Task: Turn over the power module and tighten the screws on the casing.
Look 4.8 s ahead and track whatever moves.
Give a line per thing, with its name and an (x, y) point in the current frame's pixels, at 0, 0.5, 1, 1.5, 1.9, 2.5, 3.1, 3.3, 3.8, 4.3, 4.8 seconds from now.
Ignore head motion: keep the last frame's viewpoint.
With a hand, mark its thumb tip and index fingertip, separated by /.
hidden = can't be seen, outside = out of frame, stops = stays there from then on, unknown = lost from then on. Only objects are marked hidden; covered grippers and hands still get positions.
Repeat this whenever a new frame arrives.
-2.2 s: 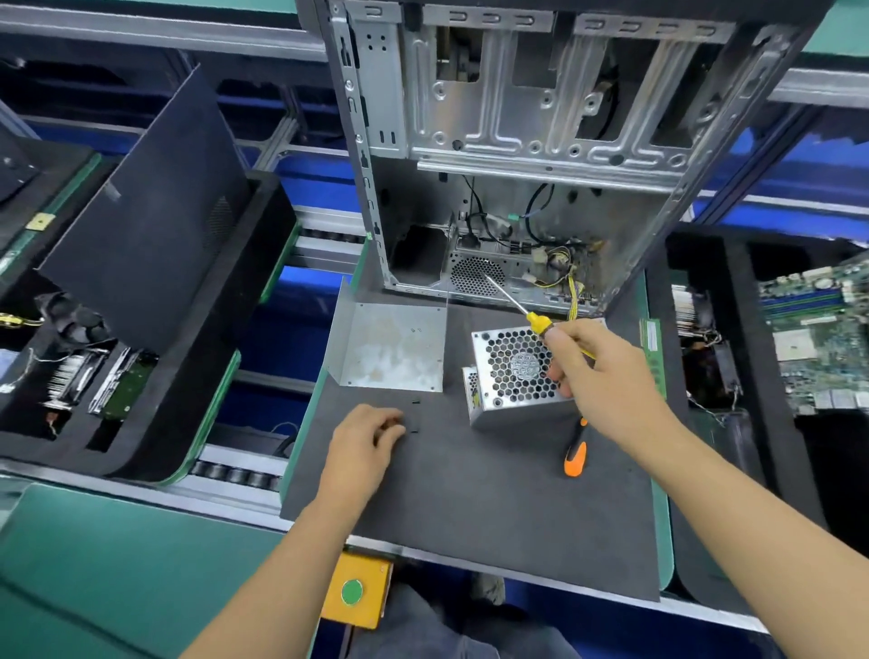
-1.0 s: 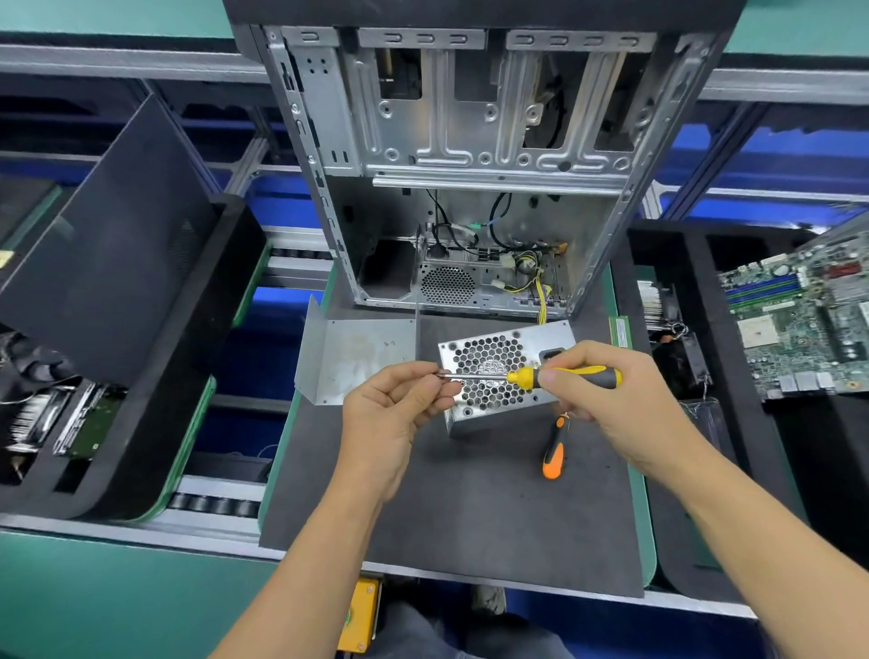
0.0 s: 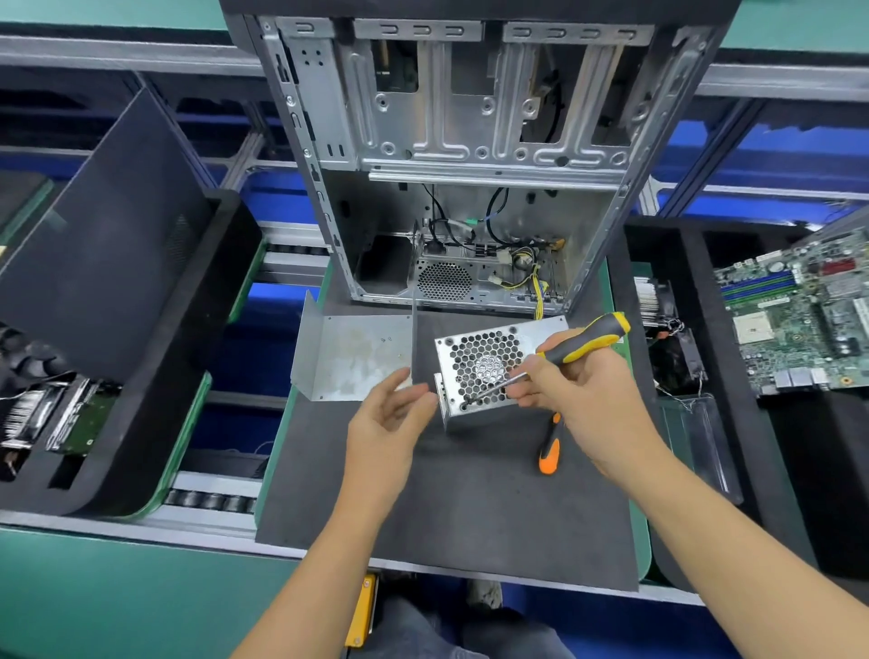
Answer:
yellow and black screwdriver: (550, 357) (536, 361) (508, 363) (480, 358) (474, 366) (471, 371) (469, 376) (458, 393) (471, 386) (463, 376) (464, 382)
left hand: (436, 395)/(413, 368) (454, 406)/(448, 392) (458, 408)/(458, 411) (459, 405)/(457, 413) (456, 405)/(458, 416) (456, 386)/(463, 399) (455, 375)/(454, 409) (455, 377)/(452, 407) (454, 374)/(453, 414) stops
right hand: (528, 358)/(534, 363) (507, 375)/(517, 380) (476, 386)/(491, 378) (473, 360)/(451, 309) (452, 371)/(460, 348) (442, 369)/(474, 363) (481, 366)/(467, 352) (453, 346)/(482, 356) (442, 370)/(467, 348) (464, 381)/(466, 351) (455, 358)/(468, 352)

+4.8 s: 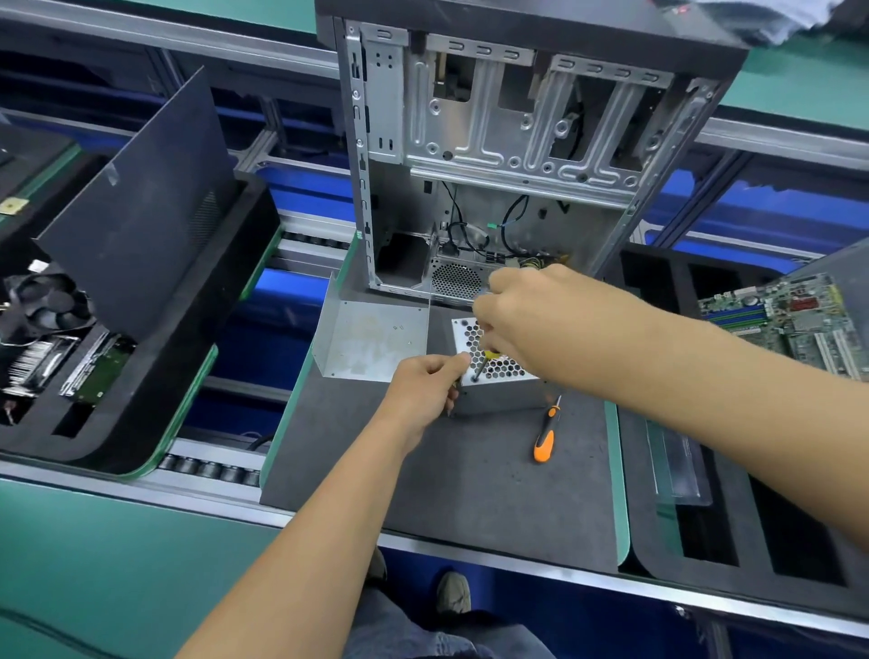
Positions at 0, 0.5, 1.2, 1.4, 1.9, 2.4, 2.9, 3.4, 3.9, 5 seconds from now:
yellow and black screwdriver: (492, 351) (494, 348) (492, 363) (502, 349) (527, 313) (565, 342) (563, 362) (569, 362) (592, 316) (611, 326)
small screw: hidden hidden hidden hidden hidden hidden (477, 356) (486, 370) (517, 363) (558, 372)
left hand: (468, 355)/(464, 388) (466, 354)/(462, 386) (471, 357)/(466, 389) (467, 360)/(464, 389) (373, 405)/(375, 402) (409, 375)/(412, 370) (467, 357)/(478, 346) (475, 372)/(486, 360) (514, 370)/(529, 338) (524, 386)/(527, 368)
right hand: (486, 328)/(496, 325) (472, 328)/(506, 311) (507, 343)/(515, 342) (492, 341)/(502, 332) (514, 298)/(535, 319) (567, 330)/(564, 352) (566, 343)/(586, 387) (565, 340)/(567, 370) (600, 295)/(596, 302) (603, 323)/(614, 325)

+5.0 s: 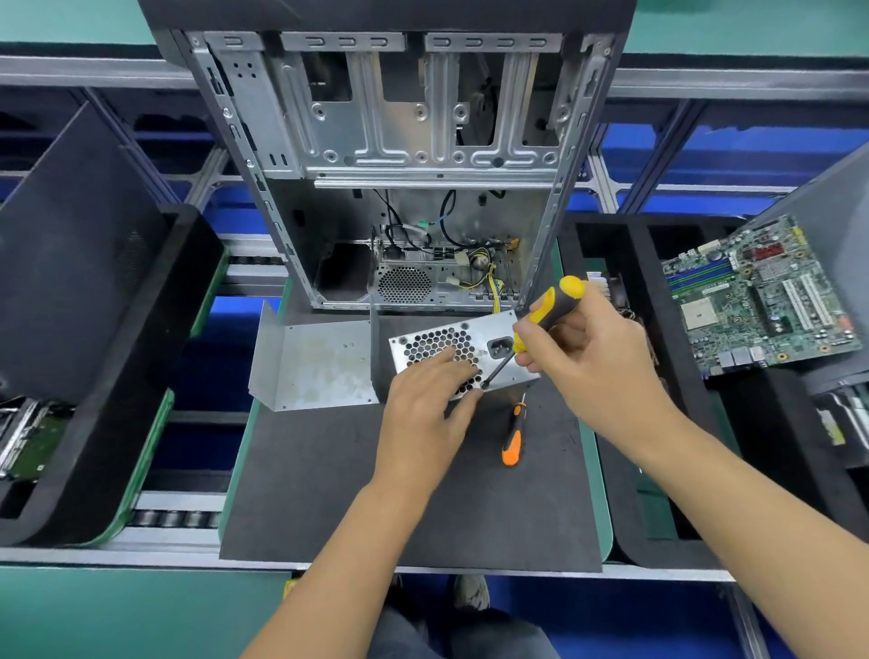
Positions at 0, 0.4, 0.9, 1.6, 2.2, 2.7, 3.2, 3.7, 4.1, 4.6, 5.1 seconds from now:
yellow and black screwdriver: (534, 326) (521, 330) (510, 338) (504, 335) (491, 361) (495, 362) (497, 356) (503, 348) (503, 348) (501, 342) (565, 303)
left hand: (470, 394)/(469, 374) (475, 385)/(475, 381) (474, 387)/(475, 384) (489, 385)/(478, 374) (489, 392)/(479, 375) (490, 391)/(481, 375) (488, 391)/(478, 375) (488, 392)/(478, 371) (484, 397)/(471, 336) (479, 398)/(470, 344) (470, 401)/(446, 300)
right hand: (524, 324)/(538, 324) (504, 342)/(523, 331) (505, 330)/(500, 315) (476, 338)/(502, 312) (494, 323)/(498, 319) (488, 324)/(515, 318) (482, 326)/(521, 329) (497, 359)/(504, 329) (507, 350)/(497, 327) (478, 340)/(500, 321) (575, 251)/(598, 291)

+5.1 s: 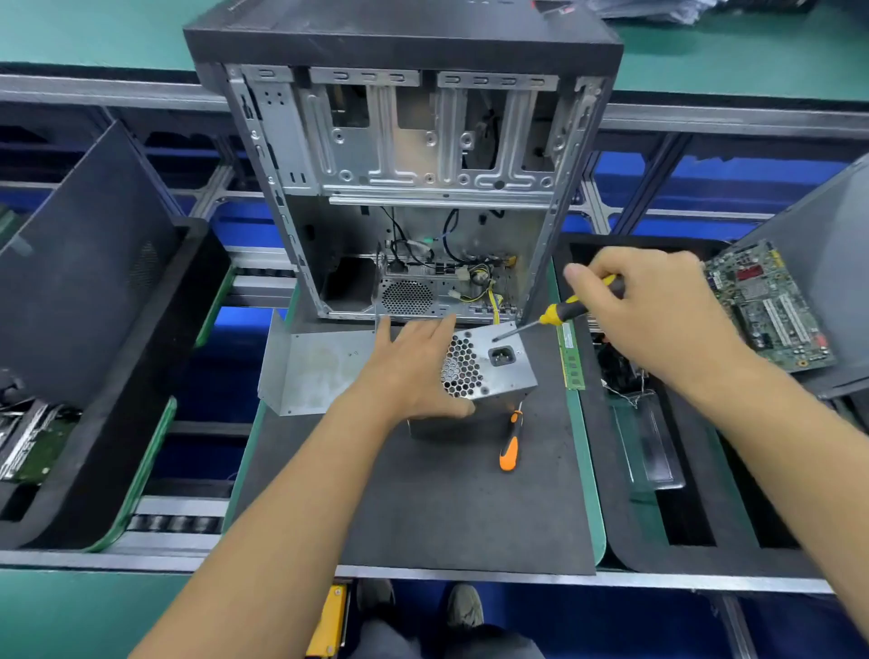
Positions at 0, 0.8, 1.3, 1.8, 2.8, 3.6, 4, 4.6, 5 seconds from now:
yellow and black screwdriver: (561, 312) (547, 424) (541, 423) (537, 431) stops
power supply module with fan grille: (468, 370) (442, 414) (441, 428) stops
left hand: (470, 406)/(449, 311) (413, 485)/(440, 436) (332, 403)/(338, 391) (362, 359)/(360, 354) (357, 410)/(360, 405) (341, 353)/(346, 355) (334, 339)/(339, 341) (330, 341)/(338, 337) (345, 394)/(352, 392)
right hand: (570, 265)/(590, 301) (541, 440)/(552, 447) (522, 438)/(534, 423) stops

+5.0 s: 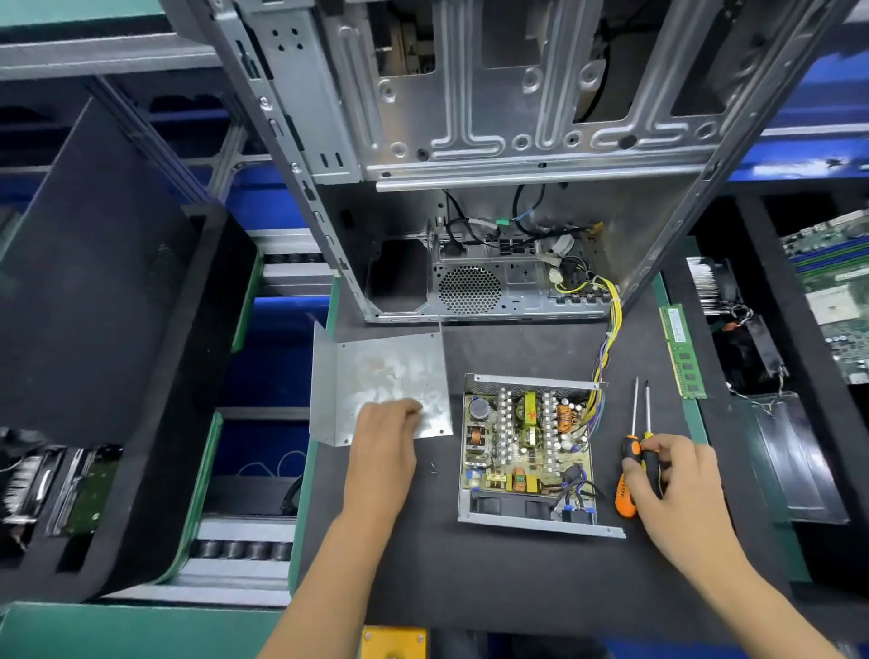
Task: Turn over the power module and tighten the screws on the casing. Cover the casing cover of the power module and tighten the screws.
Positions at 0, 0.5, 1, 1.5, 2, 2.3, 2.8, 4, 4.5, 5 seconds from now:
gray metal casing cover: (384, 385) (384, 385) (373, 385) (495, 341) (572, 368) (582, 414) (565, 418) (578, 436) (579, 459) (485, 421)
left hand: (409, 419)/(416, 415) (347, 452)/(362, 454) (244, 361)/(331, 383) (337, 355)/(343, 381) (477, 380)/(490, 346) (519, 439)/(527, 384) (494, 429)/(481, 375) (539, 406)/(500, 406) (536, 433)/(504, 413) (441, 387)/(457, 394)
right hand: (629, 469)/(643, 452) (598, 389)/(598, 381) (413, 312)/(431, 304) (622, 287)/(550, 321) (721, 363)/(690, 371) (650, 415)/(675, 361) (685, 386)/(702, 332) (633, 387)/(597, 407) (697, 351)/(607, 388) (602, 307)/(582, 358)

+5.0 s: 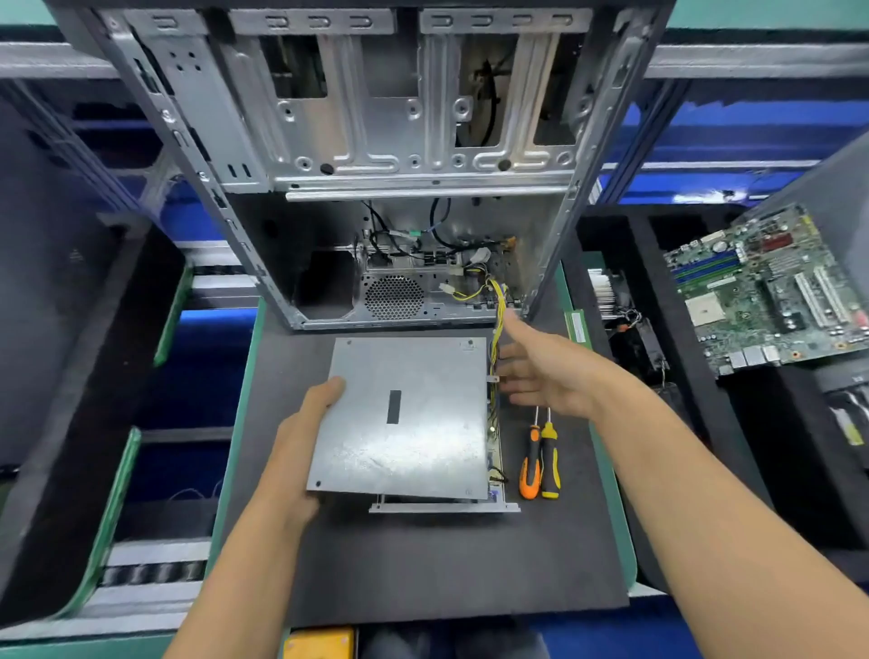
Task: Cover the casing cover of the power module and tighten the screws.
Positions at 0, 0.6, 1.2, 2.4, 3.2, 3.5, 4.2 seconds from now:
gray metal casing cover: (402, 417) (433, 421) (436, 429) (445, 438) (443, 438) (439, 439) (438, 445)
left hand: (349, 382)/(370, 391) (378, 390)/(395, 404) (382, 399)/(396, 420) (389, 407)/(397, 437) (385, 407)/(382, 435) (384, 403)/(405, 420) (384, 381)/(404, 405)
right hand: (502, 309)/(493, 357) (507, 312)/(495, 352) (515, 304)/(493, 353) (526, 382)/(487, 431) (509, 387)/(502, 453) (515, 387)/(505, 430) (514, 381)/(491, 386)

